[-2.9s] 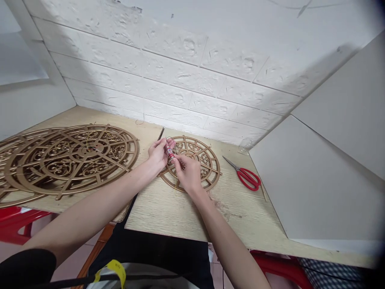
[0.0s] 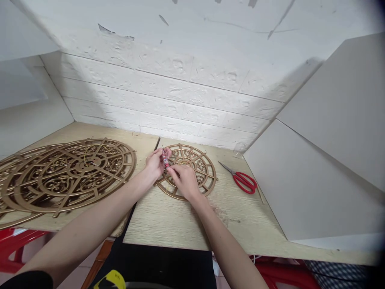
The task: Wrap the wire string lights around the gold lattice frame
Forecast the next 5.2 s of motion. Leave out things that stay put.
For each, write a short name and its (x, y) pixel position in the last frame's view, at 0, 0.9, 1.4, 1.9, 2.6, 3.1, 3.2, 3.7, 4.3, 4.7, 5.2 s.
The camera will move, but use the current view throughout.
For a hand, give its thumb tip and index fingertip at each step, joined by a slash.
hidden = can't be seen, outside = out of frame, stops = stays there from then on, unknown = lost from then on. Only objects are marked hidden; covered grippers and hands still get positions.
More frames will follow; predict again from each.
right hand: (169, 168)/(167, 174) (168, 169)/(167, 175) (168, 170)/(166, 174) (167, 171)/(166, 176) (177, 162)/(176, 163) (190, 156)/(187, 157) (184, 163)/(178, 162) (175, 169)/(172, 170) (202, 151)/(200, 151) (212, 149)/(212, 148) (214, 149)/(216, 149)

